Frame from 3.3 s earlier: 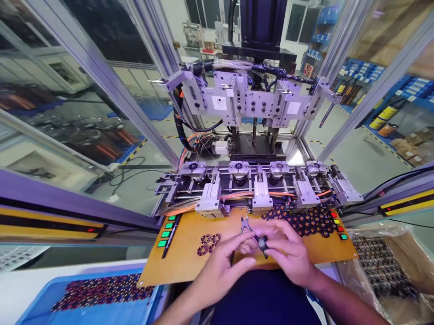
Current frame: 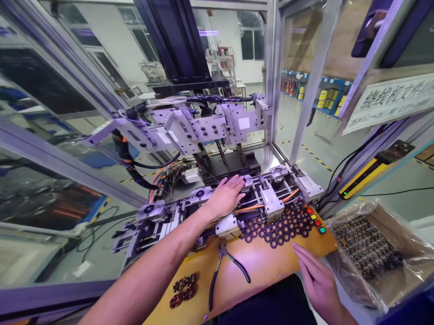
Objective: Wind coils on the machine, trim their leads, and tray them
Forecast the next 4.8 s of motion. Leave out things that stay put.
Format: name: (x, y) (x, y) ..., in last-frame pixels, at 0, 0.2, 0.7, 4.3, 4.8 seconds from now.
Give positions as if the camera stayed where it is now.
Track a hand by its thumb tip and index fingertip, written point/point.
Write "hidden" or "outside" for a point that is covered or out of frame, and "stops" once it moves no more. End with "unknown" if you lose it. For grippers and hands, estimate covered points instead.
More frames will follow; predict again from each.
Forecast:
red-wire wound stator coil: (176, 301) (176, 301) (176, 301) outside outside
bare black stator core: hidden hidden (271, 247) (280, 169) (280, 169)
left hand: (243, 195)/(246, 185) (243, 195)/(246, 184) (235, 278)/(238, 254) outside/(126, 320) unknown
right hand: (303, 264)/(293, 252) (295, 255)/(285, 245) (270, 255)/(264, 257) (322, 223)/(323, 224) unknown

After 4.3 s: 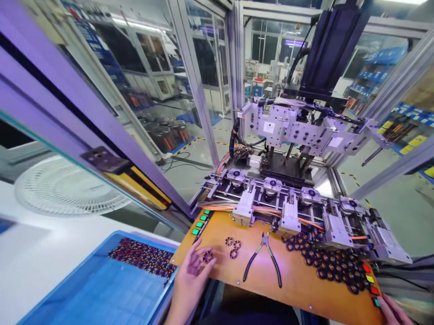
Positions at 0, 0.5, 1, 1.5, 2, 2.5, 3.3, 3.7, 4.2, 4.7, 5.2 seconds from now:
red-wire wound stator coil: (207, 256) (206, 289) outside outside outside outside outside outside outside outside outside

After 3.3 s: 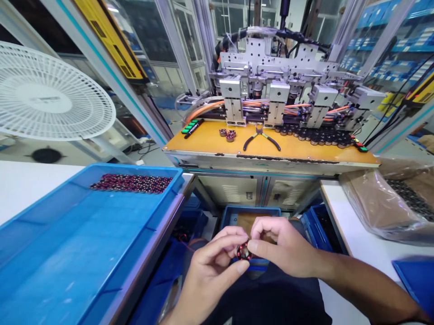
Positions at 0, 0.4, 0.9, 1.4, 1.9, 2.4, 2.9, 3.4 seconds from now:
red-wire wound stator coil: (244, 252) (243, 258) (250, 273) (240, 272) (244, 279) (242, 282) (235, 290) (240, 295)
left hand: (244, 261)/(245, 243) (243, 268)/(244, 251) (250, 295)/(256, 264) (241, 290)/(240, 259) (245, 300)/(245, 269) (244, 309)/(243, 266) outside/(241, 278) outside/(247, 284)
right hand: (245, 246)/(256, 249) (253, 258)/(262, 259) (249, 281)/(244, 256) (238, 262)/(253, 255) (253, 270)/(253, 279) (256, 277)/(259, 286) (269, 277)/(264, 275) (258, 303)/(252, 302)

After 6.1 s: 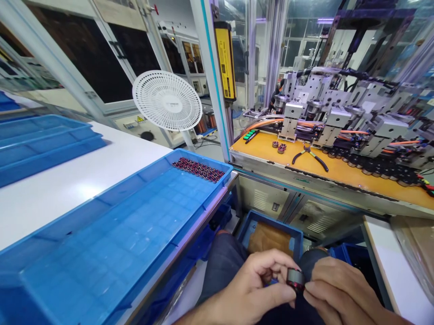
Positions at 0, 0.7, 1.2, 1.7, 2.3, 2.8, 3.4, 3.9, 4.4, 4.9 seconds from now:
red-wire wound stator coil: (295, 280) (298, 297) (295, 276) (291, 255) (287, 253) (287, 254) (294, 245) (292, 239) (285, 243) (291, 252)
left hand: (297, 296)/(299, 280) (293, 292)/(298, 289) (276, 292)/(277, 265) (289, 275)/(283, 265) (288, 269)/(282, 261) (281, 262)/(278, 252) (283, 259)/(287, 235) (287, 252)/(290, 236) (281, 252)/(289, 246) (284, 262)/(298, 254)
right hand: (314, 286)/(310, 293) (310, 289)/(309, 296) (311, 277)/(306, 284) (310, 259)/(305, 271) (297, 263)/(298, 277) (289, 270)/(278, 256) (309, 262)/(300, 248) (307, 251)/(302, 249) (325, 241)/(323, 249) (307, 250)/(309, 273)

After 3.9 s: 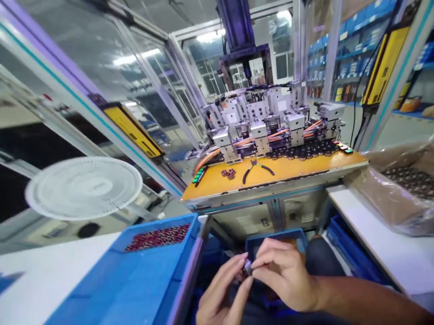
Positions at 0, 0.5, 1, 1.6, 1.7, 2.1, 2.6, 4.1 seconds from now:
green-and-black cutting pliers: (256, 168) (256, 168) (256, 168) (254, 168) (255, 170) (288, 201) (282, 303) (277, 300)
red-wire wound stator coil: (247, 267) (246, 274) (252, 279) (231, 279) (224, 282) (227, 279) (234, 273) (232, 278)
left hand: (252, 280)/(247, 263) (247, 284)/(247, 275) (251, 294)/(255, 279) (231, 293)/(233, 284) (223, 296)/(225, 288) (224, 292)/(226, 285) (233, 287)/(235, 278) (232, 291)/(234, 281)
right hand: (255, 274)/(254, 272) (277, 247)/(279, 255) (259, 271)/(273, 289) (240, 180)/(252, 163) (249, 184)/(253, 168) (287, 216)/(277, 198) outside/(263, 294) outside/(252, 307)

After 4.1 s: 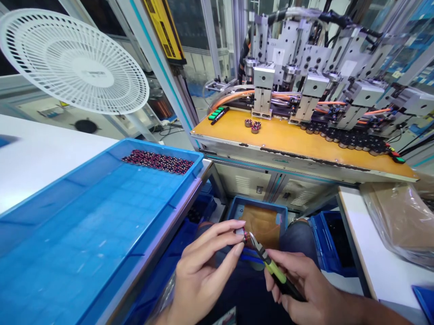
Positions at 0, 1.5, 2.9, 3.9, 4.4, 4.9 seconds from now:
green-and-black cutting pliers: (275, 269) (278, 278) (280, 264) (289, 131) (287, 131) (285, 131)
red-wire wound stator coil: (241, 235) (241, 242) (240, 245) (117, 218) (171, 182) (177, 177)
left hand: (236, 246)/(246, 240) (232, 259)/(225, 249) (232, 259)/(224, 245) (126, 219)/(130, 212) (178, 180)/(178, 179) (182, 180)/(180, 169)
right hand: (275, 311)/(252, 267) (286, 322)/(257, 258) (278, 288)/(260, 250) (288, 138)/(292, 131) unknown

